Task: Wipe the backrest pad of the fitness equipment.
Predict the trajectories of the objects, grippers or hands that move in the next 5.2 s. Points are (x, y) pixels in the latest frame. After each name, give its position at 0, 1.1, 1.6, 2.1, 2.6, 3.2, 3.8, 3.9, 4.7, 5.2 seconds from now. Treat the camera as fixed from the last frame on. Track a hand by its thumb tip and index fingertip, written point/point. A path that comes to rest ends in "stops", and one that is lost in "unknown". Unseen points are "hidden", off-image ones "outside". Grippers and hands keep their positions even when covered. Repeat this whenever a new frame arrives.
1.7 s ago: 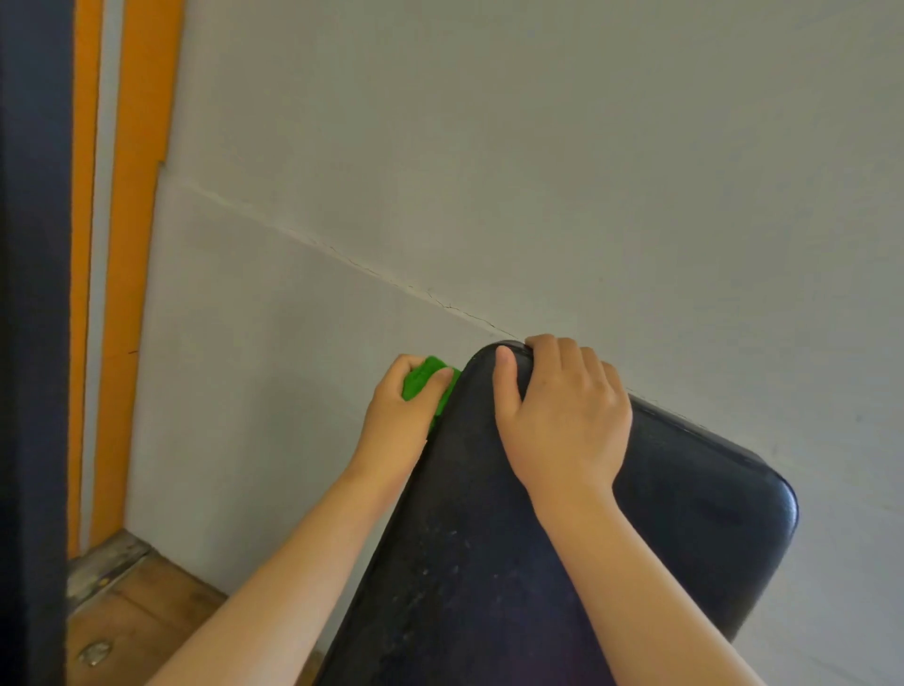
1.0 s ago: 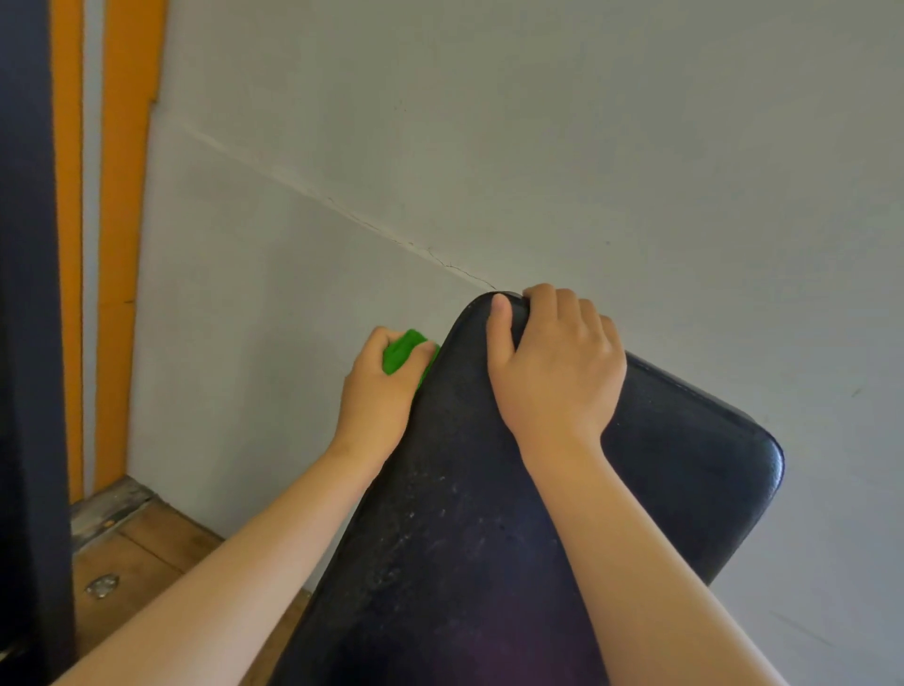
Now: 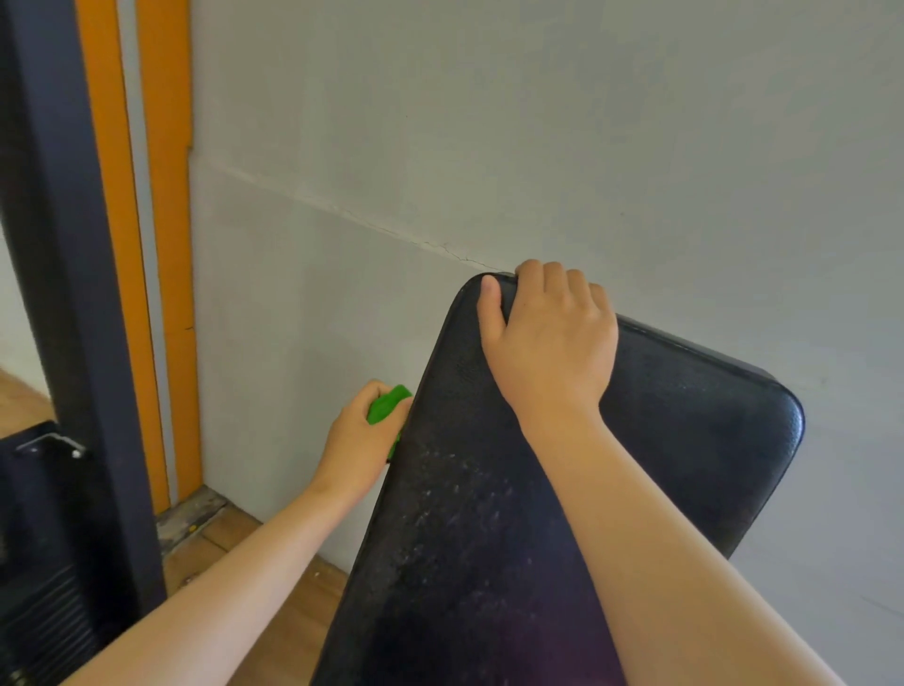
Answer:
green and black cleaning cloth: (390, 409) (358, 498) (376, 450) (344, 538) (349, 516) (353, 496) (324, 584) (324, 584) (333, 556) (314, 616)
left hand: (410, 392)/(400, 416) (376, 482)/(381, 495) (395, 434)/(392, 455) (362, 523)/(368, 536) (369, 501)/(375, 505) (374, 475)/(378, 482) (346, 568)/(350, 579) (346, 568)/(349, 577) (353, 536)/(359, 546) (333, 601)/(339, 603)
right hand: (497, 273)/(527, 301) (497, 275)/(528, 298) (497, 274)/(528, 297) (496, 273)/(528, 293) (496, 271)/(527, 290) (499, 268)/(531, 283) (501, 271)/(533, 269) (510, 312)/(526, 269) (545, 526)/(558, 472) (542, 524)/(558, 473)

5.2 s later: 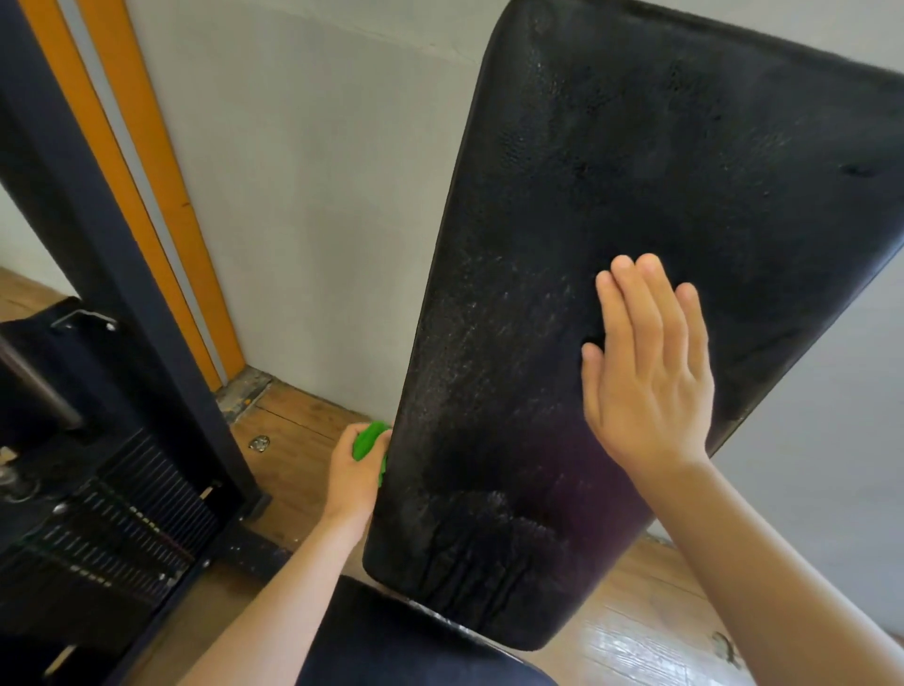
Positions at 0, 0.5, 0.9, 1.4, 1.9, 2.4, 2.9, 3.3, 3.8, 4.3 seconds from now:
green and black cleaning cloth: (371, 443) (371, 428) (354, 512) (357, 505) (351, 531) (352, 557) (353, 564) (384, 601) (423, 621) (473, 644)
left hand: (387, 429)/(393, 431) (387, 412)/(394, 414) (371, 502)/(374, 503) (369, 497)/(377, 494) (364, 516)/(369, 519) (369, 562)/(354, 545) (356, 563)/(342, 561) (394, 605)/(374, 613) (438, 622)/(415, 635) (493, 645)/(471, 662)

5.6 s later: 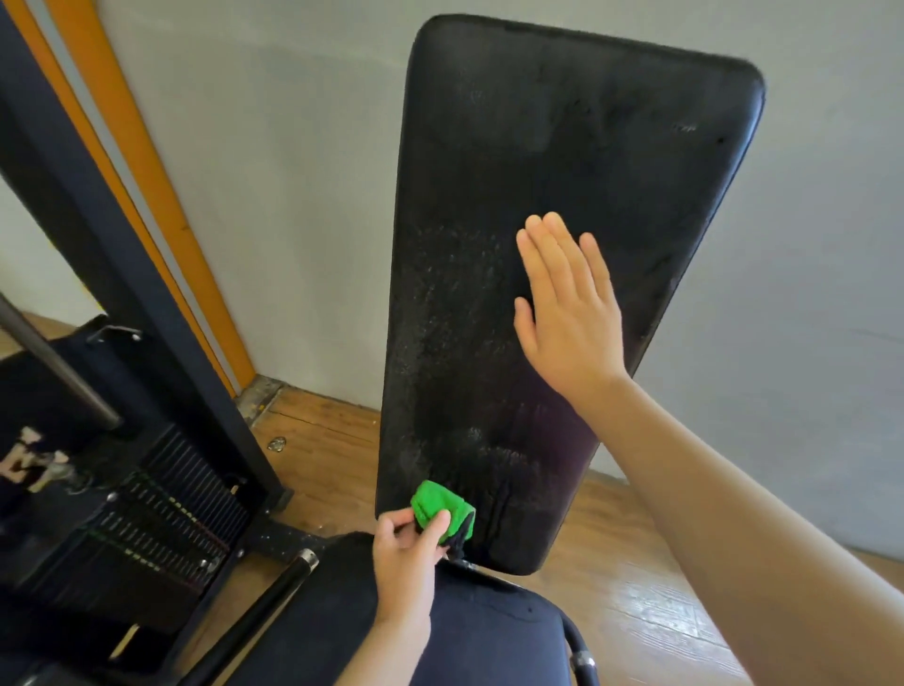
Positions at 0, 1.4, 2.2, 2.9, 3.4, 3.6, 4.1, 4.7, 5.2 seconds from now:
green and black cleaning cloth: (444, 512) (594, 373) (694, 208) (719, 101) (760, 28) (710, 53) (730, 12) (620, 71) (614, 29)
left hand: (444, 517)/(425, 514) (619, 391)/(612, 364) (574, 223)/(556, 228) (438, 110)/(428, 102) (435, 116)/(428, 111) (434, 113)/(428, 113) (425, 120)/(402, 121) (434, 105)/(406, 130) (431, 107)/(408, 138)
right hand: (522, 286)/(531, 225) (614, 380)/(592, 367) (694, 187)/(702, 179) (694, 81)/(718, 77) (730, 17)/outside (677, 47)/(707, 24) (703, 15)/outside (592, 80)/(616, 45) (598, 18)/outside

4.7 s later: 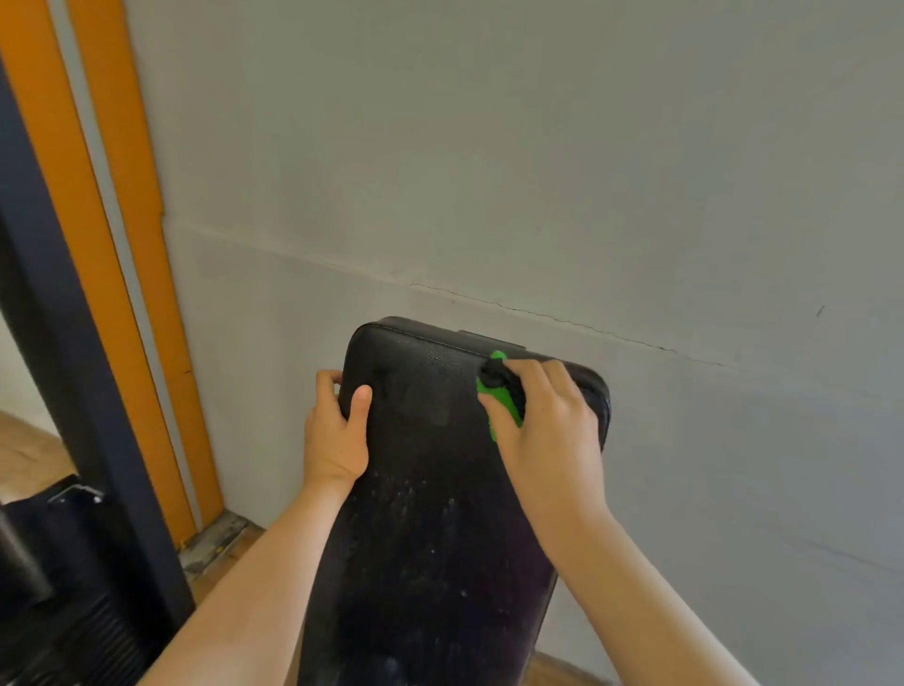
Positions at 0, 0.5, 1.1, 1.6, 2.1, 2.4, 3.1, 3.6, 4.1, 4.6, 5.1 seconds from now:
green and black cleaning cloth: (501, 388) (496, 359) (476, 357) (411, 425) (373, 416) (386, 336) (365, 325) (475, 358) (621, 416) (581, 510) (579, 431)
left hand: (369, 379)/(354, 379) (366, 380)/(356, 382) (361, 387)/(375, 386) (354, 389)/(379, 394) (348, 397)/(380, 397) (345, 401)/(378, 400) (344, 407)/(372, 403) (342, 405)/(374, 415) (357, 405)/(375, 414) (342, 399)/(363, 414) (341, 401)/(358, 432)
right hand: (479, 394)/(500, 366) (482, 354)/(504, 333) (459, 348)/(480, 325) (395, 425)/(405, 398) (360, 417)/(369, 392) (369, 333)/(385, 309) (348, 315)/(365, 302) (462, 347)/(484, 335) (609, 406)/(622, 394) (561, 510)/(575, 504) (563, 429)/(579, 425)

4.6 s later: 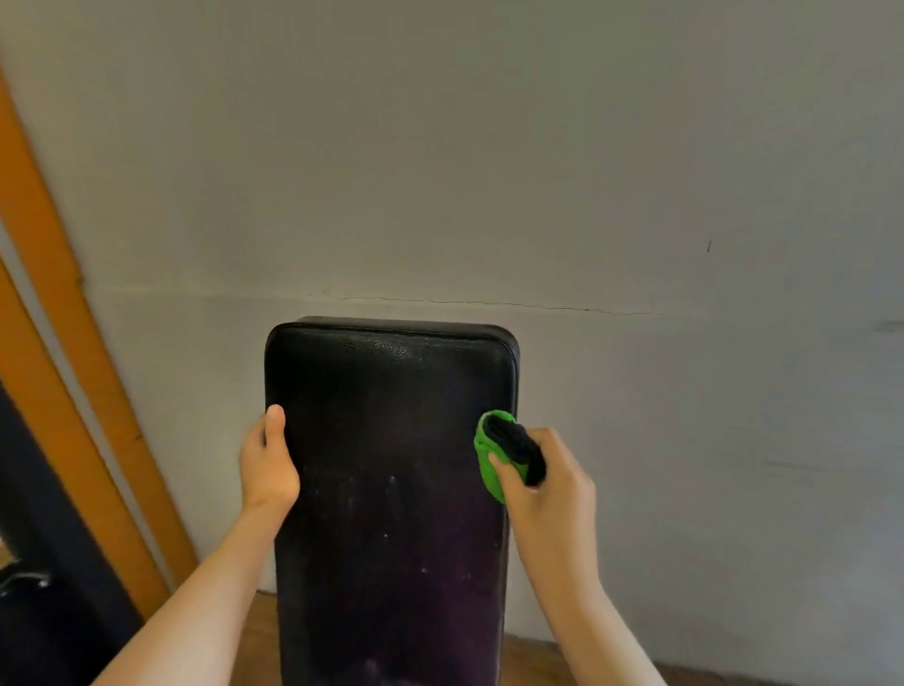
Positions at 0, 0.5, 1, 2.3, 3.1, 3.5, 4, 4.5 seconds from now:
green and black cleaning cloth: (506, 451) (484, 375) (458, 489) (429, 416) (375, 454) (375, 362) (345, 366) (308, 376)
left hand: (271, 407)/(300, 420) (271, 408)/(295, 436) (277, 410)/(299, 442) (275, 410)/(289, 449) (278, 410)/(297, 444) (272, 408)/(300, 443) (280, 411)/(296, 448) (278, 439)/(311, 434)
right hand: (489, 456)/(498, 446) (469, 376)/(484, 370) (442, 489)/(456, 492) (412, 414)/(431, 420) (360, 461)/(372, 445) (359, 364)/(368, 341) (328, 366)/(341, 340) (291, 377)/(304, 348)

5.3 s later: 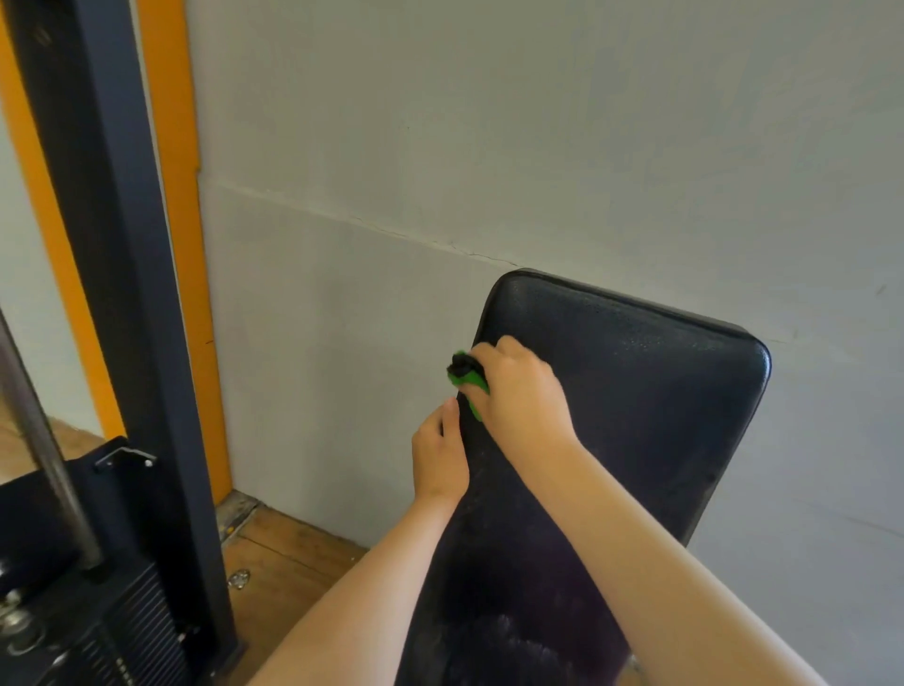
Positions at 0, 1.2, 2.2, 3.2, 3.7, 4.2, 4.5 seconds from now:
green and black cleaning cloth: (469, 378) (625, 527) (460, 418) (472, 400) (445, 461) (486, 463) (503, 432)
left hand: (449, 399)/(476, 424) (520, 477)/(504, 447) (473, 416)/(462, 400) (486, 398)/(473, 390) (456, 451)/(448, 452) (501, 458)/(484, 468) (516, 422)/(499, 434)
right hand: (461, 366)/(469, 340) (623, 525)/(636, 524) (680, 449)/(688, 418) (690, 420)/(715, 374) stops

